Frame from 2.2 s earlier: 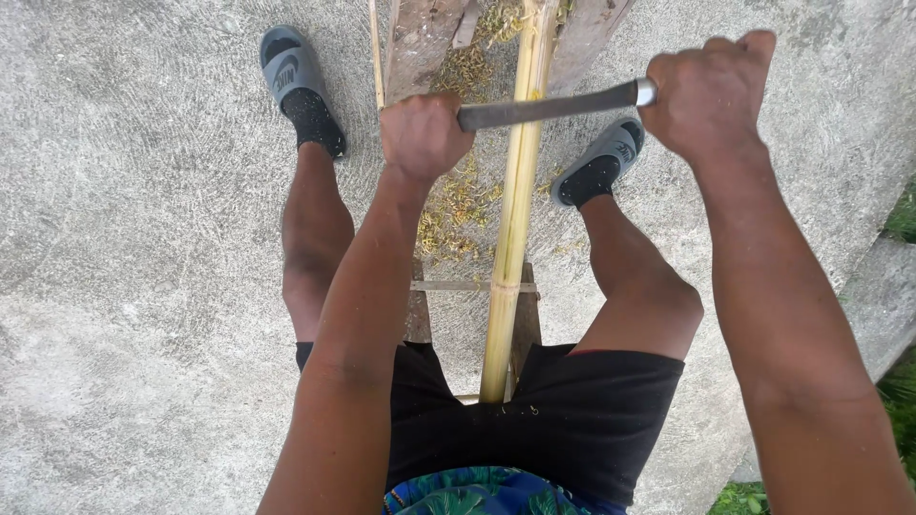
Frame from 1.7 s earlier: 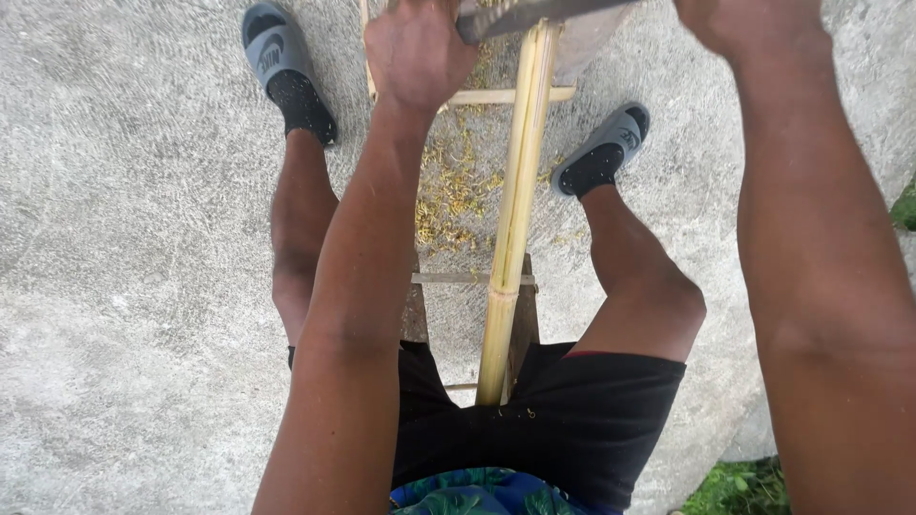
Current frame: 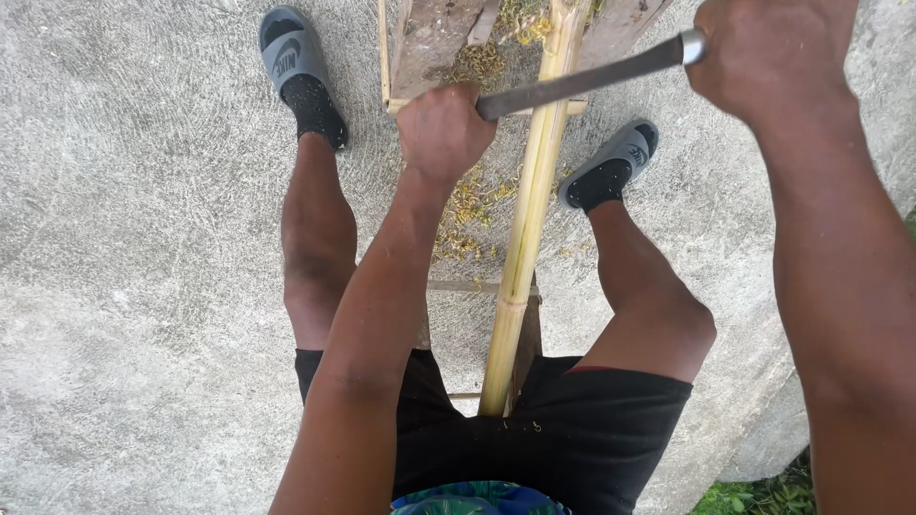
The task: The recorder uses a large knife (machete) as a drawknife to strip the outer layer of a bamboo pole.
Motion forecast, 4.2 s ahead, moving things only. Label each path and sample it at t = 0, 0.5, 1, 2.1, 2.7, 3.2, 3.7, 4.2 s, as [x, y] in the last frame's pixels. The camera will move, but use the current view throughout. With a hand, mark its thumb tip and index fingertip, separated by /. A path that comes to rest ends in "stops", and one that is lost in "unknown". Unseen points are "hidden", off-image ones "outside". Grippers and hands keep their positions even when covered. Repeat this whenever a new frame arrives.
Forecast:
machete with a black handle: [608, 73] [603, 69] [558, 292] [544, 335] [578, 184] [604, 79] [606, 99] [602, 139]
left hand: [483, 94]/[473, 116] [473, 95]/[467, 112] [470, 294]/[452, 283] [488, 329]/[458, 308] [528, 188]/[489, 162] [539, 90]/[510, 40] [540, 107]/[495, 86] [538, 146]/[499, 122]
right hand: [710, 48]/[720, 48] [700, 35]/[714, 27] [605, 314]/[641, 296] [591, 373]/[625, 359] [565, 197]/[604, 215] [596, 93]/[642, 104] [587, 108]/[635, 121] [578, 147]/[627, 155]

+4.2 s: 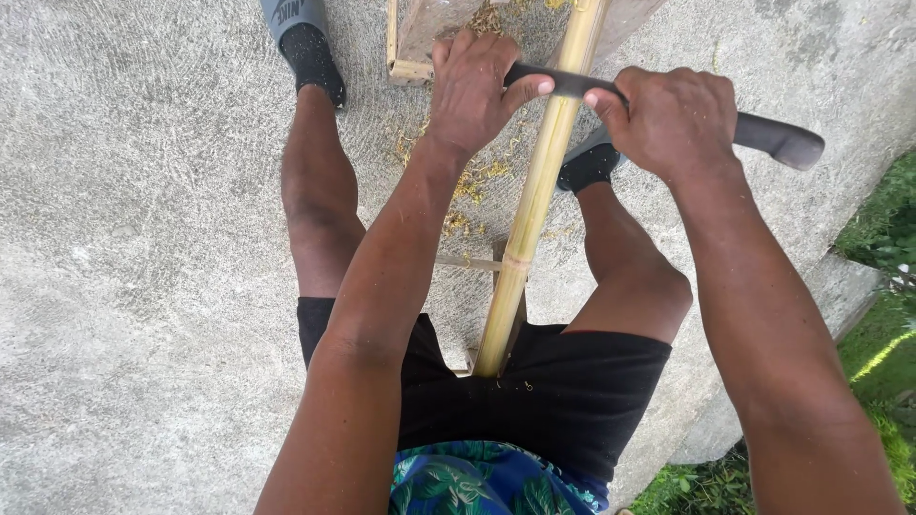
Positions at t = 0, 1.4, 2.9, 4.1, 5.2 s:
machete with a black handle: [608, 92] [602, 145] [573, 221] [560, 263] [548, 255]
left hand: [554, 92]/[515, 76] [549, 143]/[512, 122] [523, 218]/[490, 205] [510, 259]/[477, 247] [523, 258]/[487, 251]
right hand: [588, 96]/[627, 111] [578, 147]/[618, 163] [554, 222]/[588, 234] [540, 261]/[570, 275] [540, 259]/[556, 265]

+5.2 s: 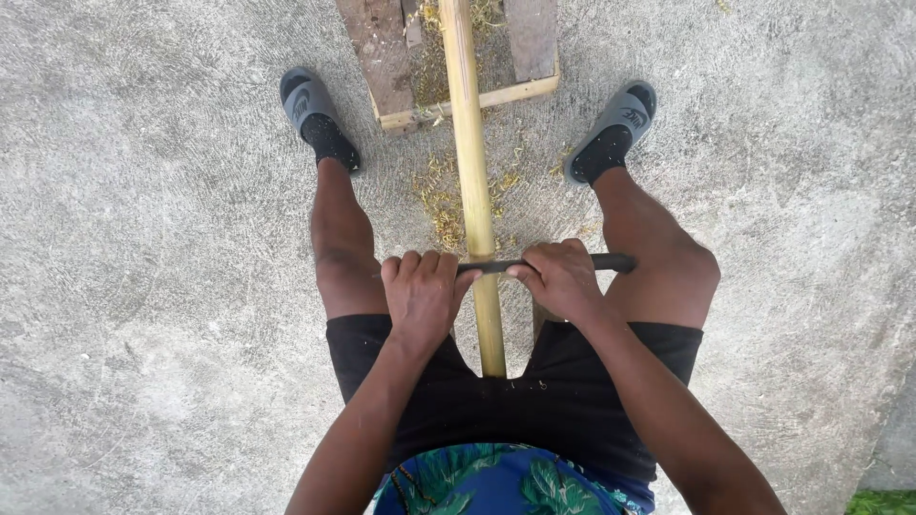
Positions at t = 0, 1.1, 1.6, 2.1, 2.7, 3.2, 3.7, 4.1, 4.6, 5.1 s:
machete with a black handle: [512, 266] outside [521, 159] [514, 65] [520, 45] [521, 14] [528, 21] [556, 25] [539, 69] [521, 146]
yellow bamboo pole: [469, 140] [469, 140] [469, 140] [469, 140] [469, 140] [469, 140] [469, 140] [487, 130] [479, 147] [487, 207]
left hand: [481, 275]/[448, 275] outside [440, 160]/[432, 157] [428, 61]/[413, 82] [424, 44]/[417, 53] [430, 11]/[424, 14] [433, 9]/[427, 16] [508, 98]/[494, 89] [508, 131]/[497, 138] [517, 199]/[505, 199]
right hand: [507, 272]/[530, 273] outside [527, 150]/[539, 152] [518, 68]/[527, 73] [525, 48]/[535, 55] [527, 34]/[540, 35] [531, 33]/[544, 41] [562, 33]/[571, 47] [542, 59]/[559, 84] [521, 138]/[541, 148]

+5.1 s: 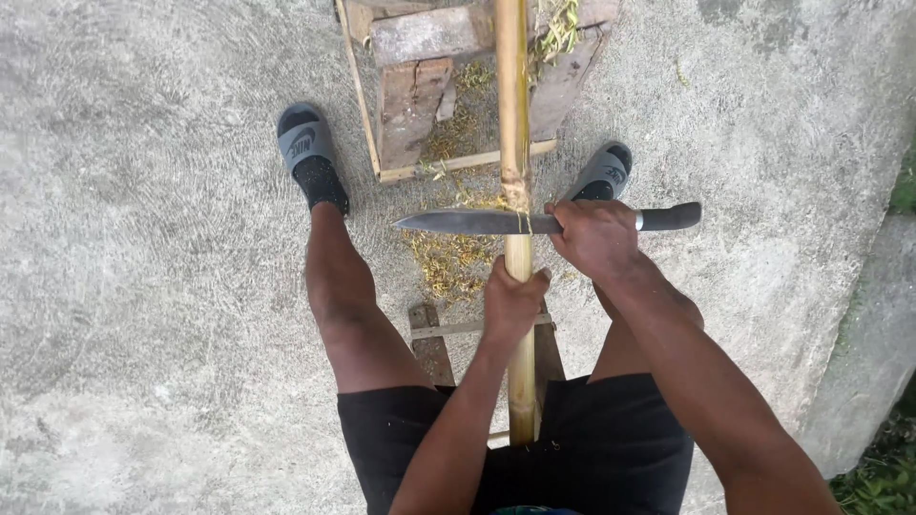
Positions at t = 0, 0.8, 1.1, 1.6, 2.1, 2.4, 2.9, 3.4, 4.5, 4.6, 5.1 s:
machete with a black handle: [548, 223] [523, 213] [513, 149] [509, 194] [510, 216] [511, 211] [513, 215] [515, 190] [520, 186] [519, 234] [523, 212]
left hand: [544, 272]/[529, 271] [437, 219]/[421, 210] [435, 151]/[406, 155] [435, 184]/[411, 180] [436, 192]/[405, 192] [433, 208]/[413, 200] [429, 202]/[406, 210] [435, 181]/[411, 190] [430, 187]/[412, 197] [432, 224]/[413, 233] [436, 217]/[420, 224]
right hand: [548, 215]/[567, 225] [581, 215]/[593, 194] [567, 147]/[577, 149] [559, 188]/[565, 190] [560, 200]/[564, 206] [559, 210]/[565, 211] [562, 204]/[567, 207] [565, 185]/[573, 194] [579, 169]/[589, 173] [582, 203]/[592, 209] [589, 187]/[596, 192]

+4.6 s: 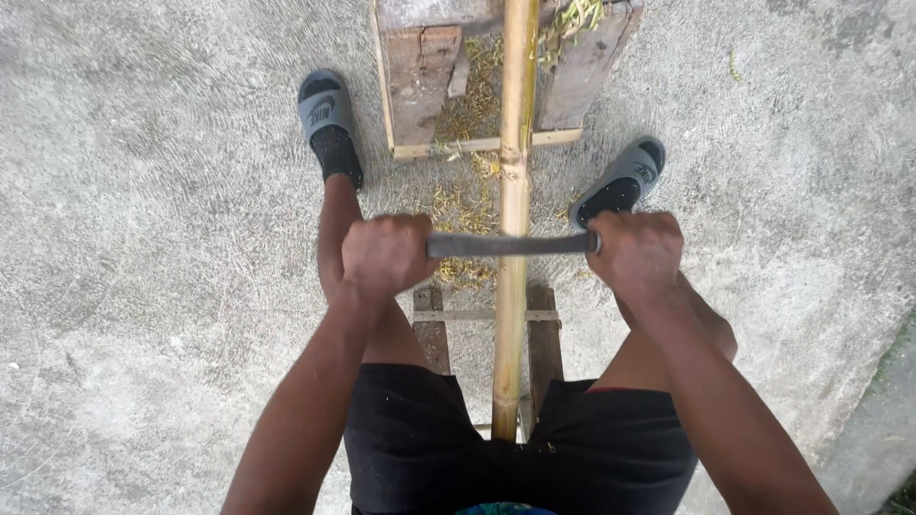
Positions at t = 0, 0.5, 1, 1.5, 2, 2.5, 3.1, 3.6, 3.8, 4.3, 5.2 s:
machete with a black handle: [524, 245] [531, 222] [535, 160] [536, 147] [529, 169] [496, 210] [496, 208] [499, 172] [539, 120] [513, 154] [521, 171]
left hand: [434, 227]/[415, 235] [439, 220]/[423, 226] [435, 174]/[421, 175] [444, 141]/[419, 145] [443, 161]/[419, 159] [542, 269]/[504, 252] [539, 271]/[526, 258] [535, 276]/[519, 267] [536, 276]/[518, 270] [538, 280]/[517, 272] [543, 287]/[520, 280]
right hand: [596, 218]/[605, 224] [604, 201]/[612, 207] [610, 152]/[618, 163] [599, 147]/[603, 162] [590, 171]/[596, 179] [555, 225]/[565, 223] [564, 210]/[569, 206] [562, 208]/[567, 200] [572, 195]/[579, 194] [578, 191]/[583, 189] [572, 216]/[577, 216]

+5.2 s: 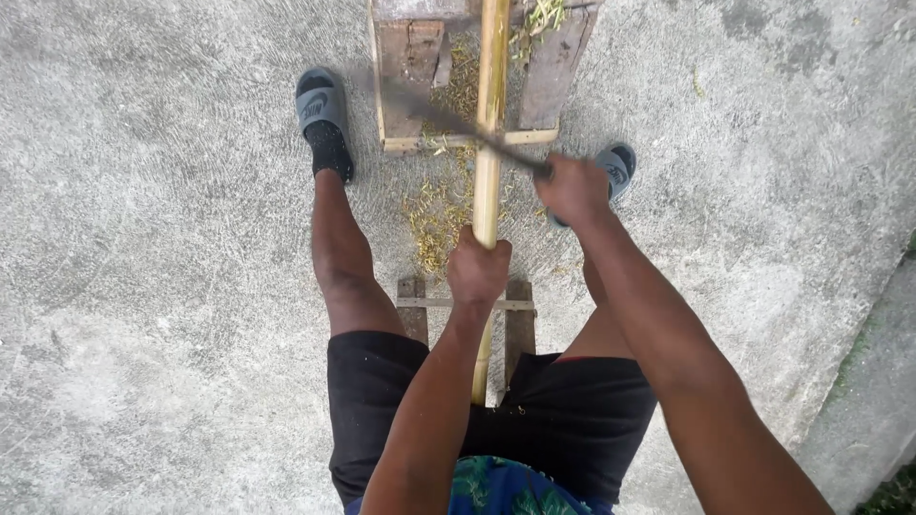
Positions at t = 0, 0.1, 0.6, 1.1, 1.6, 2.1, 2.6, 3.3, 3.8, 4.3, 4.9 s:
machete with a black handle: [484, 139] [481, 122] [485, 152] [466, 187] [461, 182] [483, 145] [515, 100] [472, 222] [484, 155] [550, 92] [511, 109]
left hand: [501, 248]/[481, 243] [502, 249]/[482, 243] [507, 255]/[497, 244] [514, 238]/[488, 231] [511, 242]/[490, 230] [515, 243]/[499, 235] [516, 246]/[500, 237] [517, 241]/[503, 237] [519, 246]/[505, 236] stops
right hand: [532, 183]/[537, 183] [527, 176]/[535, 181] [538, 188]/[547, 190] [533, 191]/[541, 187] [533, 188]/[538, 182] [533, 198]/[540, 190] [546, 178]/[555, 170] [540, 197]/[545, 196] [541, 191]/[546, 187] [560, 159]/[564, 158] [552, 176]/[557, 170]

